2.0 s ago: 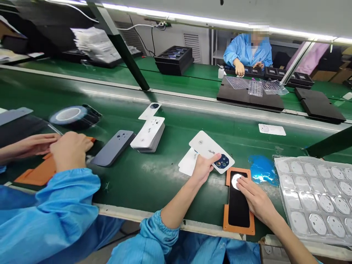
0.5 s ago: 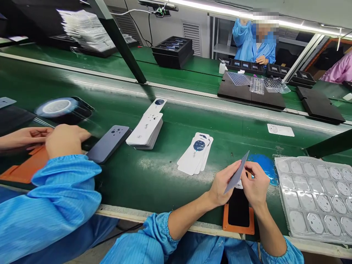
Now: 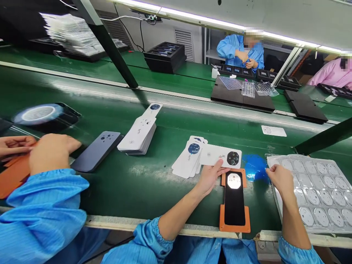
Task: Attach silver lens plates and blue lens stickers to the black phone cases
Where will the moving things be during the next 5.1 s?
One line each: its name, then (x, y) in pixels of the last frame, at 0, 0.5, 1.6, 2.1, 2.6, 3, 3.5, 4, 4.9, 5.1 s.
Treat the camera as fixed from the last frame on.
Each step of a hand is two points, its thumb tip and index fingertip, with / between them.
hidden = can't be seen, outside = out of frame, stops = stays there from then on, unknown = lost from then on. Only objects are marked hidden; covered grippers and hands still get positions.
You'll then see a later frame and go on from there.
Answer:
white phone back cover: (221, 156) (240, 199) (237, 200) (238, 199) (258, 176) (258, 176) (262, 178) (276, 149) (264, 133) (264, 133)
white phone back cover: (188, 157) (188, 157) (188, 157) (188, 157) (188, 157) (188, 157) (188, 157) (188, 157) (188, 139) (188, 134)
round silver lens plate: (234, 180) hidden hidden hidden (247, 175) (247, 177) (250, 177) (261, 148) (257, 131) (257, 131)
round silver lens plate: hidden hidden hidden hidden hidden hidden hidden hidden (324, 204) (318, 197)
round blue protective film: (194, 148) (194, 148) (194, 148) (194, 148) (194, 148) (194, 148) (194, 148) (194, 148) (197, 136) (198, 132)
left hand: (223, 158)/(228, 158) (233, 193)/(239, 187) (225, 197)/(232, 186) (228, 202)/(234, 188) (248, 184)/(248, 169) (247, 184)/(247, 170) (244, 180)/(244, 172) (241, 155)/(237, 142) unknown
right hand: (270, 170)/(272, 175) (247, 194)/(238, 183) (249, 203)/(237, 186) (251, 202)/(238, 190) (257, 183)/(255, 180) (255, 182)/(255, 183) (260, 183)/(262, 184) (270, 154)/(272, 153) (319, 205)/(317, 198) (312, 200)/(314, 193)

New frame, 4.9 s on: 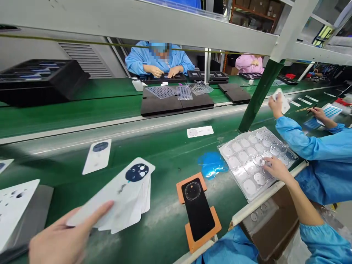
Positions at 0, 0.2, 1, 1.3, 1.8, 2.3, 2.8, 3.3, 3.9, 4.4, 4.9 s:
white phone back cover: (97, 187) (89, 183) (131, 189) (131, 190) (156, 189) (164, 196) (169, 191) (158, 185) (197, 209) stops
round silver lens plate: (266, 163) (262, 160) (192, 191) (190, 193) (176, 198) (176, 198) (176, 198) (176, 198) hidden hidden hidden
round blue protective film: (122, 171) (119, 168) (156, 186) (156, 189) (177, 185) (192, 177) (204, 170) (213, 166) hidden hidden hidden
right hand: (264, 165)/(263, 161) (260, 164)/(260, 157) (191, 187)/(199, 188) (191, 187)/(200, 185) (177, 190)/(177, 190) (176, 188)/(174, 189) (178, 186)/(174, 188) (216, 163)/(217, 165) (204, 199)/(192, 196) (206, 197)/(194, 194) (213, 208)/(195, 196)

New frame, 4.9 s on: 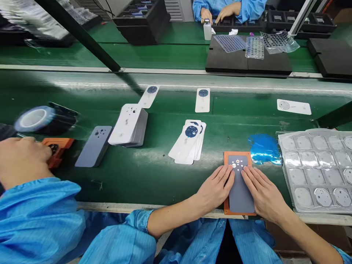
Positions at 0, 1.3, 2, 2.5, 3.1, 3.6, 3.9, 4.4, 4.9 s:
white phone back cover: (240, 184) (272, 164) (277, 170) (284, 171) (293, 156) (281, 101) stops
white phone back cover: (185, 142) (185, 142) (185, 142) (185, 142) (185, 142) (185, 142) (185, 142) (185, 142) (202, 128)
white phone back cover: (203, 100) (203, 100) (203, 100) (203, 100) (203, 100) (221, 97) (224, 95) (175, 95) (175, 95)
round silver lens plate: hidden (253, 161) (256, 166) (263, 166) (269, 153) (269, 102) stops
round blue protective film: (191, 131) (191, 131) (191, 131) (191, 131) (191, 131) (191, 131) (191, 131) (191, 131) (210, 146)
left hand: (227, 184)/(235, 173) (252, 169)/(254, 153) (253, 158)/(251, 156) (254, 163)/(253, 158) (258, 147)/(256, 136) (222, 138)/(220, 148) (217, 137)/(216, 147) (226, 149)/(230, 149) (219, 139)/(215, 133)
right hand: (254, 192)/(241, 172) (270, 167)/(270, 166) (271, 171)/(273, 171) (276, 171)/(277, 169) (284, 153)/(287, 154) (221, 109)/(233, 98) (223, 99)/(229, 96) (293, 160)/(284, 149) (324, 203)/(329, 196)

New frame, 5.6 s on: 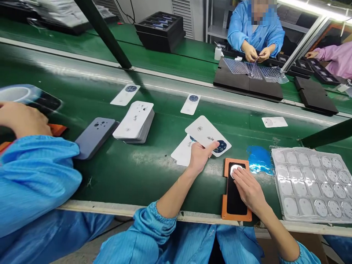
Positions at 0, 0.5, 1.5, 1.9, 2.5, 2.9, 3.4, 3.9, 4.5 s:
white phone back cover: (208, 136) (226, 150) (233, 156) (232, 158) (228, 154) (241, 190) (240, 191) (239, 192) (267, 196)
round silver lens plate: (237, 172) (269, 123) stops
round blue protective film: (219, 146) (238, 153) hidden hidden (263, 164) hidden hidden hidden hidden
left hand: (219, 143)/(217, 143) (229, 153)/(235, 152) (234, 163)/(237, 150) (234, 162)/(238, 154) (231, 162)/(237, 161) (234, 185)/(242, 179) (228, 185)/(235, 177) (227, 190)/(234, 181) (240, 180)/(241, 174)
right hand: (237, 183)/(230, 175) (239, 159)/(238, 156) (240, 155)/(236, 153) (240, 155)/(237, 157) (271, 163)/(272, 161) (251, 184)/(242, 175) (249, 184)/(239, 175) (251, 195)/(239, 179) (264, 196)/(260, 189)

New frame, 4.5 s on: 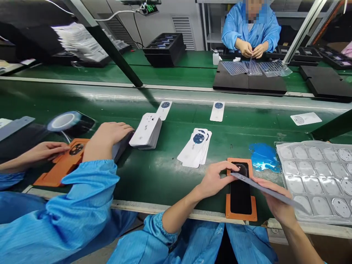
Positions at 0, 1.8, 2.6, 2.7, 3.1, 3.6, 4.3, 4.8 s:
white phone back cover: (267, 192) (283, 122) stops
white phone back cover: (217, 111) hidden (219, 147) (215, 144) (211, 145) (229, 156) (228, 148) (240, 178)
round silver lens plate: hidden hidden (245, 168) (242, 170) (237, 170) (236, 171) (236, 171) hidden
round blue protective film: (219, 106) hidden (230, 158) (224, 154) (216, 152) (229, 151) (246, 150) (257, 165)
right hand: (264, 192)/(258, 185) (351, 213)/(349, 207) (255, 177)/(247, 172) (244, 177)/(236, 172) (239, 180)/(231, 176) (239, 158)/(238, 158) (254, 154)/(253, 156) (263, 172)/(257, 162)

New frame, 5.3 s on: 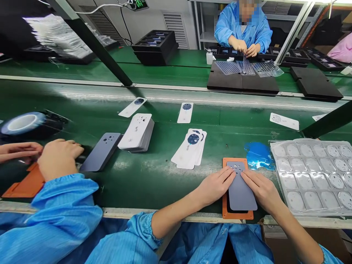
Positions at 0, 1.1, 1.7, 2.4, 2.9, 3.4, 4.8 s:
white phone back cover: (241, 187) (238, 189) (254, 184) (272, 161) (263, 116) stops
white phone back cover: (185, 112) (185, 112) (185, 112) (185, 112) (204, 112) (217, 97) (201, 150)
round silver lens plate: hidden hidden hidden (250, 164) (255, 115) stops
left hand: (229, 181)/(235, 175) (227, 196)/(234, 177) (250, 192)/(250, 190) (245, 171)/(242, 168) (215, 117)/(203, 107) (218, 91)/(209, 91) (220, 155)/(214, 151)
right hand: (250, 182)/(241, 175) (251, 192)/(237, 178) (260, 185)/(252, 173) (249, 166)/(251, 163) (248, 167)/(247, 160) (348, 202)/outside (237, 178)/(230, 174)

